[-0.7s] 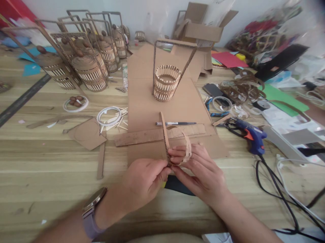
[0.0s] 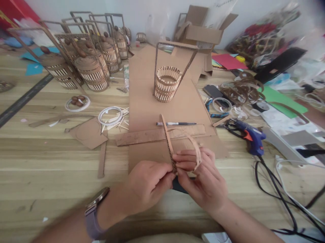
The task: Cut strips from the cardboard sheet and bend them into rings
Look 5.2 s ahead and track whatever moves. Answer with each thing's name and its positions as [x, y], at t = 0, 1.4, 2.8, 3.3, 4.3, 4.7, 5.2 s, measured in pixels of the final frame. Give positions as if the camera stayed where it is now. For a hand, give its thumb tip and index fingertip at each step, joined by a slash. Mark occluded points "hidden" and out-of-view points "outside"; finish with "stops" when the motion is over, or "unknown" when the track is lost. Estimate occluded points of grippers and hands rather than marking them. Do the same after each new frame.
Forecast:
narrow peeling cardboard strip: [173, 157] [170, 154] [169, 151] [171, 154] [167, 156] [167, 158] [170, 161]
left hand: [171, 172]/[168, 188] [173, 169]/[176, 176] [171, 161]/[172, 170] [171, 168]/[172, 181] [166, 165]/[163, 179] [165, 167]/[162, 180] [168, 172]/[164, 184]
right hand: [179, 164]/[177, 169] [179, 159]/[178, 166] [170, 162]/[170, 161] [179, 161]/[176, 163] [173, 164]/[168, 161] [172, 165]/[168, 164] [175, 165]/[174, 168]

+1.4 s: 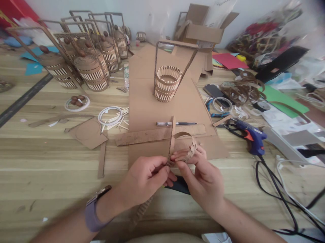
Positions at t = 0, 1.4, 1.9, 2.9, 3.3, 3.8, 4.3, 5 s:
narrow peeling cardboard strip: [171, 154] [169, 151] [171, 154] [167, 157] [167, 158] [170, 161] [167, 156] [152, 139]
black and yellow utility knife: [179, 186] [179, 186] [179, 186] [179, 186] [179, 186] [179, 186] [179, 186] [182, 179]
left hand: [173, 170]/[176, 176] [171, 161]/[172, 170] [171, 168]/[172, 181] [166, 165]/[163, 179] [165, 168]/[162, 180] [168, 172]/[165, 185] [164, 161]/[161, 173] [154, 144]/[153, 155]
right hand: [180, 160]/[178, 166] [170, 163]/[170, 161] [179, 161]/[176, 163] [173, 164]/[169, 162] [172, 166]/[168, 165] [175, 165]/[174, 169] [173, 160]/[173, 158] [179, 184]/[172, 180]

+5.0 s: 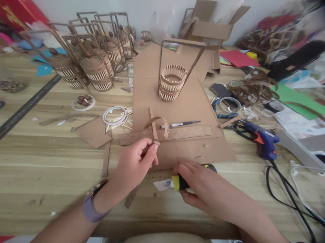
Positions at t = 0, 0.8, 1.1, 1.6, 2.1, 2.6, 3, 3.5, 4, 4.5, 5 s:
narrow peeling cardboard strip: [155, 140] [167, 148] [168, 149] [168, 148] [157, 141] [173, 153] [173, 155] [174, 159] [172, 156] [174, 156] [174, 159]
black and yellow utility knife: [185, 181] [188, 171] [189, 171] [191, 168] [187, 182] [183, 182] stops
left hand: [157, 145]/[156, 156] [165, 158]/[164, 167] [166, 160]/[166, 169] [167, 158]/[167, 171] [158, 147]/[159, 155] [170, 168]/[170, 176] [177, 171]/[173, 179] [173, 172]/[171, 184] [172, 168]/[169, 181] [171, 167]/[169, 179] [173, 169]/[171, 182]
right hand: [183, 187]/[175, 182] [178, 169]/[166, 149] [178, 168]/[165, 154] [178, 165]/[166, 153] [173, 184]/[162, 165] [173, 166]/[173, 156] [177, 164]/[174, 165] [181, 163]/[177, 168] [179, 165]/[176, 170] [180, 163]/[177, 167] [181, 165]/[178, 167]

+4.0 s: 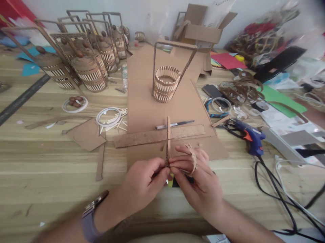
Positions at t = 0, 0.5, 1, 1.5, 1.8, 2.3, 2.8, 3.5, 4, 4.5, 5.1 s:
left hand: [168, 168]/[165, 181] [167, 167]/[165, 180] [168, 169]/[167, 182] [168, 169]/[169, 180] [171, 168]/[170, 177] [168, 167]/[168, 177] [170, 167]/[171, 174] [169, 170]/[169, 182] [169, 166]/[170, 175] [169, 170]/[170, 182] [170, 166]/[169, 175]

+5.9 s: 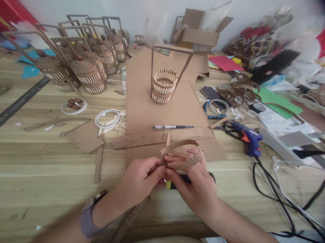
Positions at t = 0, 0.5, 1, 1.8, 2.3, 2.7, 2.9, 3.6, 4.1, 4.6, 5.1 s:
narrow peeling cardboard strip: [165, 161] [166, 163] [166, 162] [162, 162] [205, 133] [184, 143] [178, 145] [160, 140] stops
left hand: [168, 167]/[167, 178] [169, 173]/[168, 184] [172, 170]/[173, 178] [166, 161]/[163, 172] [140, 147]/[164, 176] [175, 172]/[171, 175] [179, 178]/[174, 181] [169, 160]/[162, 165] [168, 159]/[162, 164] [168, 159]/[161, 164] [169, 161]/[162, 167]
right hand: [169, 167]/[167, 167] [177, 165]/[171, 168] [177, 161]/[172, 160] [172, 157]/[166, 154] [208, 133]/[199, 134] [184, 148]/[181, 151] [178, 152]/[177, 158] [169, 168]/[164, 170] [167, 167]/[163, 169] [166, 168]/[162, 169] [169, 167]/[166, 172]

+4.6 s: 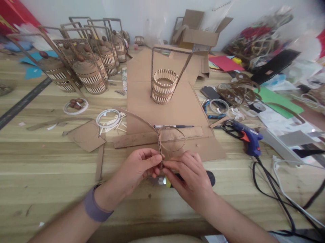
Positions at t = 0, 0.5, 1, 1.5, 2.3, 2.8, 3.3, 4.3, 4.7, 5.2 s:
narrow peeling cardboard strip: [159, 139] [160, 139] [161, 139] [168, 138] [166, 136] [166, 135] [164, 134] [166, 136] [165, 136] [168, 136]
left hand: [168, 157]/[161, 162] [169, 159]/[162, 165] [167, 167]/[165, 174] [165, 170]/[167, 174] [159, 165]/[161, 173] [158, 164]/[160, 173] [156, 162]/[159, 170] [157, 164]/[160, 174] [161, 163]/[162, 166] [160, 162]/[160, 174]
right hand: [166, 167]/[163, 167] [169, 165]/[166, 170] [172, 166]/[170, 170] [172, 170]/[168, 173] [181, 206]/[177, 197] unknown

